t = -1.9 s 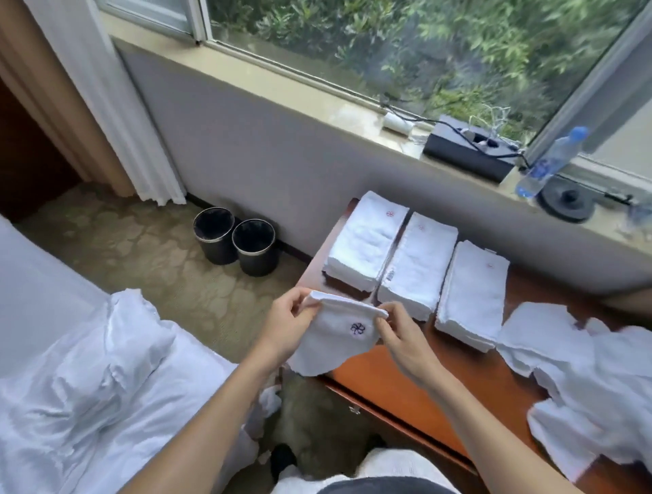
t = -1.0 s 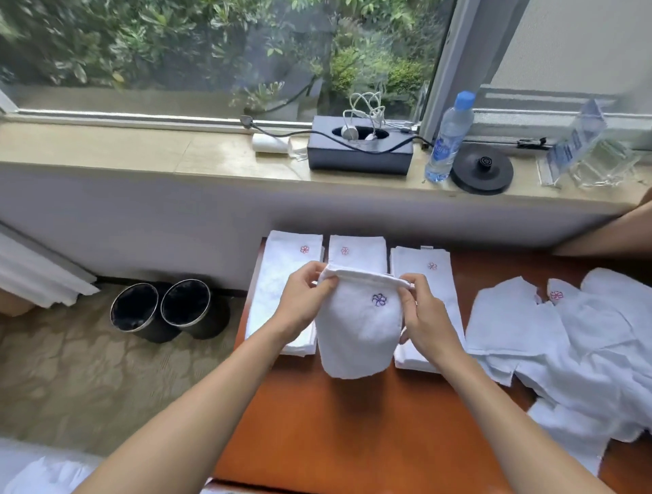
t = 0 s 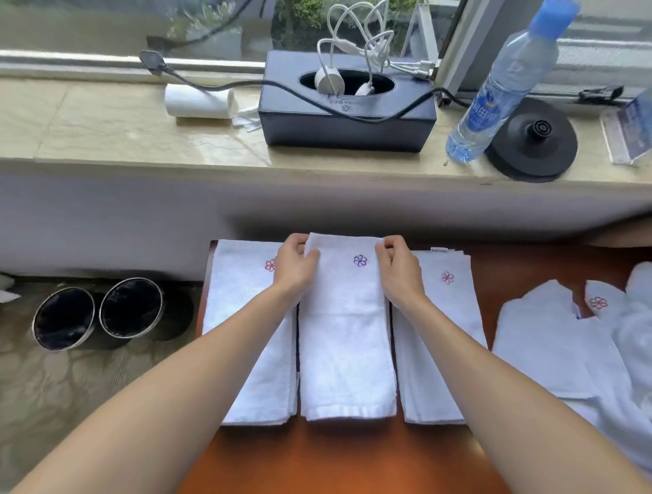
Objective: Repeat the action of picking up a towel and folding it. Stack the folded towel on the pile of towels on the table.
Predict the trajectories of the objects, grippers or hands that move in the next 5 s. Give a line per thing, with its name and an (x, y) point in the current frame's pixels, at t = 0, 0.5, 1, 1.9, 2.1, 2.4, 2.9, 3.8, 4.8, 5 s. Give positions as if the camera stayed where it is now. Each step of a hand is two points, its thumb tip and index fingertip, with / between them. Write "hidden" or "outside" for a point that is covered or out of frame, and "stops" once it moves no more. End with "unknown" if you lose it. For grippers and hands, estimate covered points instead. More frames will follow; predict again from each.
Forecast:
left hand: (313, 251)/(315, 242) (315, 363)/(300, 318) (322, 413)/(316, 371) outside outside outside outside outside outside outside
right hand: (381, 243)/(380, 249) (370, 370)/(386, 334) (386, 405)/(391, 367) outside outside outside outside outside outside outside

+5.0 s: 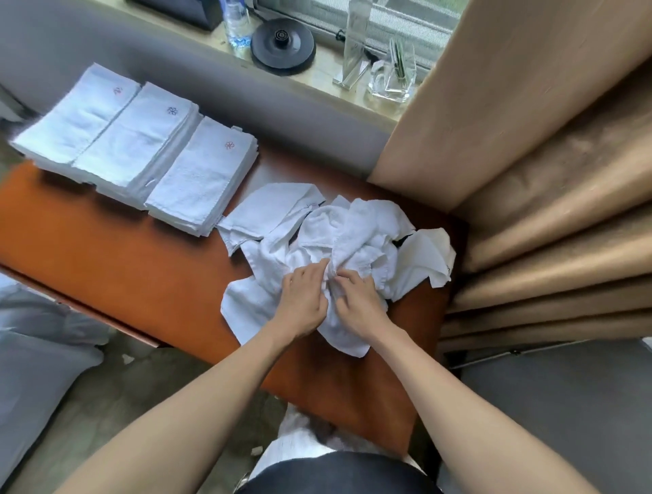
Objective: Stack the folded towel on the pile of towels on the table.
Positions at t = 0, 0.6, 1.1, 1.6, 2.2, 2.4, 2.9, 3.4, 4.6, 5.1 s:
white towel with red flower: (341, 250) (357, 256) (418, 301) (536, 385) (486, 333) (462, 348) (451, 350) (451, 351) (443, 354) (447, 355)
left hand: (319, 293)/(325, 259) (335, 289)/(350, 287) (414, 294)/(421, 294) (503, 337)/(499, 332) (457, 296)/(442, 326) (457, 304)/(460, 316) (473, 333)/(457, 329) (446, 314)/(444, 329) (456, 323)/(449, 322) (501, 351)/(473, 331)
right hand: (341, 291)/(331, 286) (394, 318)/(386, 295) (438, 303)/(420, 301) (551, 315)/(523, 320) (522, 308)/(524, 317) (486, 324)/(481, 329) (473, 333)/(463, 331) (477, 338)/(464, 347) (480, 350)/(474, 346) (480, 339)/(486, 302)

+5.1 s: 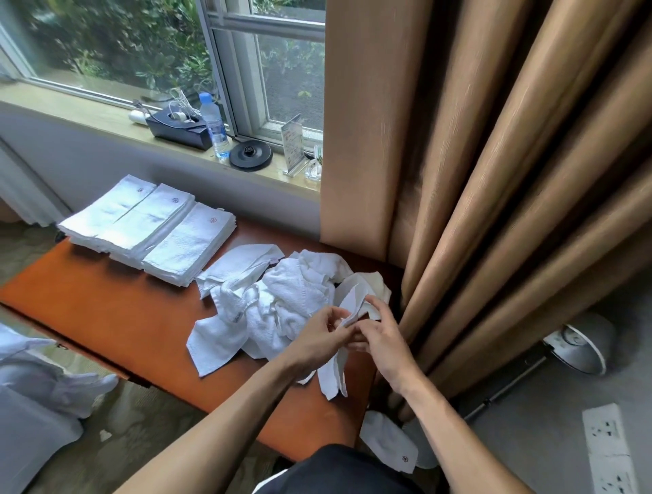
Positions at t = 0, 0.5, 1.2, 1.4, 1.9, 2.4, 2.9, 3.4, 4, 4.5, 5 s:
white towel with red flower: (339, 341) (332, 345) (261, 360) (210, 379) (64, 412) outside outside outside outside (43, 204) (108, 204)
left hand: (362, 323)/(353, 318) (326, 317)/(342, 309) (201, 353)/(217, 339) (133, 376)/(149, 360) outside outside outside outside outside (12, 157)/(11, 158) (98, 151)/(101, 154)
right hand: (360, 324)/(362, 296) (369, 311)/(372, 306) (274, 320)/(266, 311) (218, 335)/(214, 339) (31, 378)/(24, 384) outside outside outside outside (38, 162)/(38, 163) (116, 153)/(117, 156)

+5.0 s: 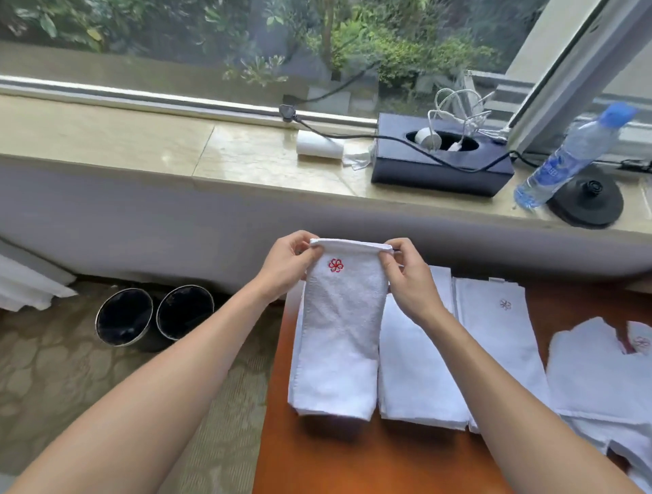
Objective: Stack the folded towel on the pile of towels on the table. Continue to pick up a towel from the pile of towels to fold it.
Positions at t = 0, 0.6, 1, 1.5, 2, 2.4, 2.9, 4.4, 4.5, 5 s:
left hand: (320, 247)/(321, 248) (317, 344)/(315, 309) (304, 388)/(310, 367) (316, 427)/(322, 405) outside outside outside outside outside outside
right hand: (383, 250)/(382, 254) (360, 361)/(374, 327) (352, 394)/(365, 353) (365, 448)/(370, 410) outside outside outside outside outside outside

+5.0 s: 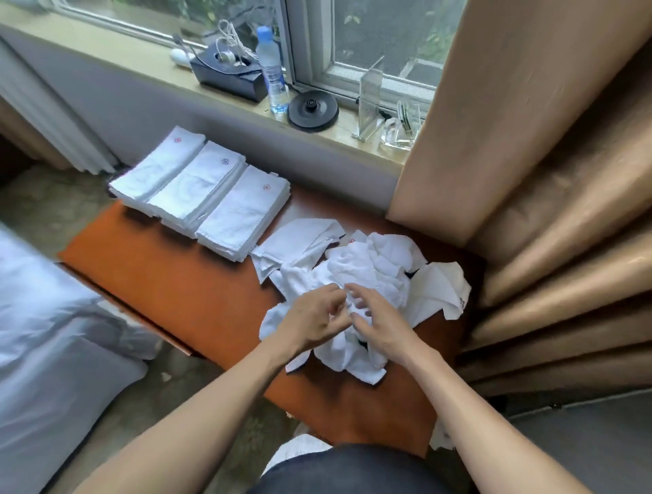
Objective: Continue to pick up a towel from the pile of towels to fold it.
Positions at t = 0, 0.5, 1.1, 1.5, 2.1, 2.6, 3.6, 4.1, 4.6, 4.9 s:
white towel with blue flower: (311, 300) (359, 336) (417, 308) (467, 325) (491, 389) (463, 392) (459, 394) (458, 398) (434, 374) (454, 369)
left hand: (344, 310)/(337, 314) (366, 284)/(352, 297) (341, 229)/(334, 250) (437, 266)/(428, 267) (484, 327)/(494, 327) (472, 331)/(470, 332) (459, 340)/(465, 335) (457, 341)/(464, 349) (417, 322)/(421, 323) (410, 315)/(415, 318)
right hand: (349, 313)/(342, 287) (371, 305)/(391, 307) (466, 276)/(484, 282) (507, 274)/(514, 293) (498, 330)/(484, 318) (479, 336)/(482, 342) (466, 338)/(481, 345) (463, 346)/(477, 347) (479, 343)/(497, 344) (482, 332)/(507, 333)

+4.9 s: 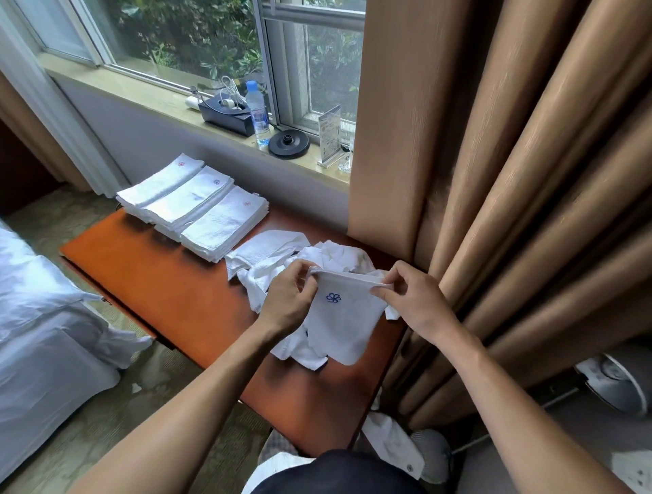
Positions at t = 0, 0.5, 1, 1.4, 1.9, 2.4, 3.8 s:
white towel with blue flower: (343, 315) (301, 313) (157, 292) (52, 261) (55, 254) (48, 220) (157, 177)
left hand: (314, 272)/(319, 275) (261, 281)/(267, 275) (124, 265)/(124, 260) (25, 255)/(30, 252) (20, 232)/(20, 231) (21, 205)/(25, 202) (163, 152)/(161, 156)
right hand: (371, 290)/(383, 286) (324, 273)/(325, 265) (204, 261)/(189, 262) (90, 244)/(71, 240) (86, 225)/(63, 214) (74, 214)/(57, 196) (180, 175)/(181, 157)

